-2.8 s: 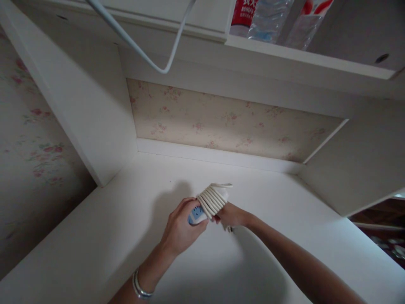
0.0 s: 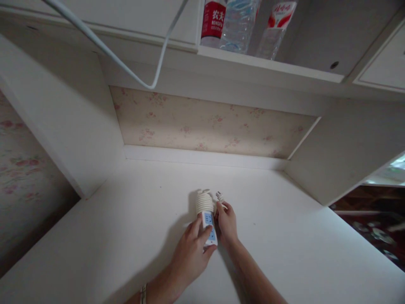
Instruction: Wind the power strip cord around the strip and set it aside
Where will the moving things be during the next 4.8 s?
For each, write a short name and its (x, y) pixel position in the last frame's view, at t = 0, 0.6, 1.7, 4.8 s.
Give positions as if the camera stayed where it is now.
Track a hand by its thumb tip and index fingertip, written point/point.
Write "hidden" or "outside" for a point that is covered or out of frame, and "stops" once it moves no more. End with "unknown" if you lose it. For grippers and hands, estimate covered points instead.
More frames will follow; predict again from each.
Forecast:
white power strip with blue sockets and cord: (208, 218) (203, 212) (207, 211) (257, 185)
left hand: (212, 246)/(214, 227) (208, 244)/(209, 230) (206, 238)/(210, 227) (161, 219)/(158, 231)

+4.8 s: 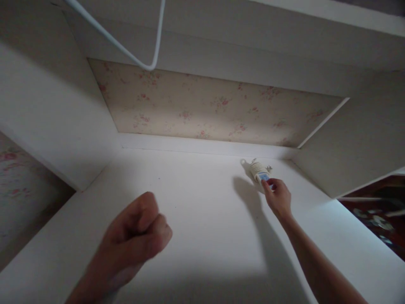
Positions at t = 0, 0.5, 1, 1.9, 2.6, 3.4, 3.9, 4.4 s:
left hand: (151, 228)/(149, 240) (190, 204)/(179, 214) (189, 202)/(178, 213) (189, 206)/(180, 214) (186, 205)/(177, 212) (188, 208)/(179, 219) stops
right hand: (263, 181)/(266, 184) (203, 209)/(213, 224) (203, 210)/(210, 225) (204, 208)/(208, 226) (207, 206)/(207, 223) (206, 210)/(205, 227) stops

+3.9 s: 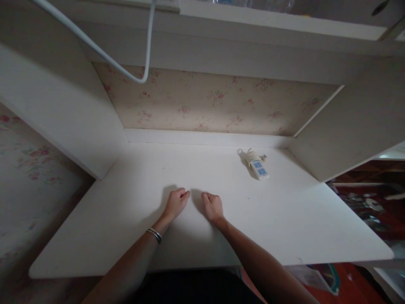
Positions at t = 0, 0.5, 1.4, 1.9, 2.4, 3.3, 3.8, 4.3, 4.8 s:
white power strip with blue sockets and cord: (257, 165) (257, 165) (257, 165) (257, 165) (257, 165) (254, 162) (244, 160) (200, 182) (195, 189)
left hand: (189, 192)/(182, 201) (189, 192)/(182, 201) (185, 195)/(179, 202) (184, 196)/(178, 203) (188, 194)/(180, 203) (187, 192)/(179, 200) (204, 196)/(202, 201) (204, 198)/(201, 182) (197, 192)/(197, 187)
right hand: (204, 193)/(203, 205) (204, 194)/(204, 206) (206, 195)/(206, 206) (206, 195)/(206, 206) (205, 193)/(208, 205) (247, 168)/(259, 157) (238, 160)/(250, 152) (198, 182)/(205, 173) (199, 180)/(198, 178)

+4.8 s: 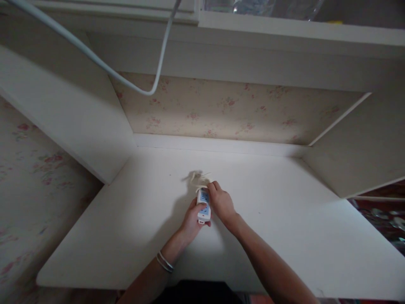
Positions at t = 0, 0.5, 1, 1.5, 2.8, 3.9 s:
white power strip with blue sockets and cord: (204, 201) (204, 197) (195, 206) (195, 196) (193, 206) (169, 189)
left hand: (206, 204)/(206, 199) (199, 203)/(204, 203) (191, 208)/(196, 206) (191, 199)/(195, 197) (186, 213)/(193, 209) (167, 194)/(170, 190)
right hand: (208, 191)/(207, 188) (226, 180)/(223, 188) (251, 162)/(247, 167) (212, 191)/(210, 189) (212, 174)/(207, 179) (233, 175)/(228, 175)

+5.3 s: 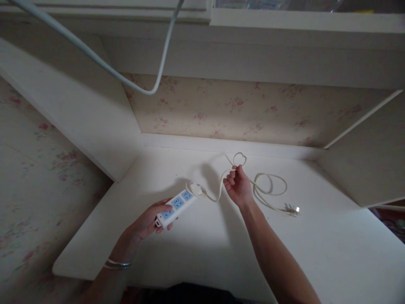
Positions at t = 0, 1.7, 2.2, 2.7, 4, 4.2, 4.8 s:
white power strip with blue sockets and cord: (178, 205) (165, 204) (141, 176) (142, 168) (140, 172) (141, 172) (130, 179)
left hand: (173, 208)/(179, 203) (159, 206)/(166, 202) (139, 178)/(141, 178) (153, 175)/(151, 173) (169, 166)/(170, 171) (175, 166)/(174, 168) (201, 166)/(206, 163)
right hand: (238, 166)/(232, 169) (227, 169)/(225, 173) (230, 196)/(227, 192) (260, 201)/(261, 204) unknown

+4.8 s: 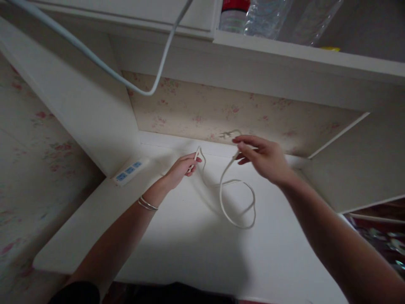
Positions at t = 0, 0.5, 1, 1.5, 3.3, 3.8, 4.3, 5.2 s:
white power strip with blue sockets and cord: (130, 171) (128, 171) (132, 173) (135, 178) hidden (125, 177) (124, 179) (135, 188)
left hand: (197, 164)/(202, 163) (200, 178)/(201, 185) (182, 184)/(187, 184) (186, 171)/(187, 177) unknown
right hand: (240, 144)/(235, 141) (190, 154)/(187, 150) (229, 151)/(238, 161) (240, 144)/(245, 147) unknown

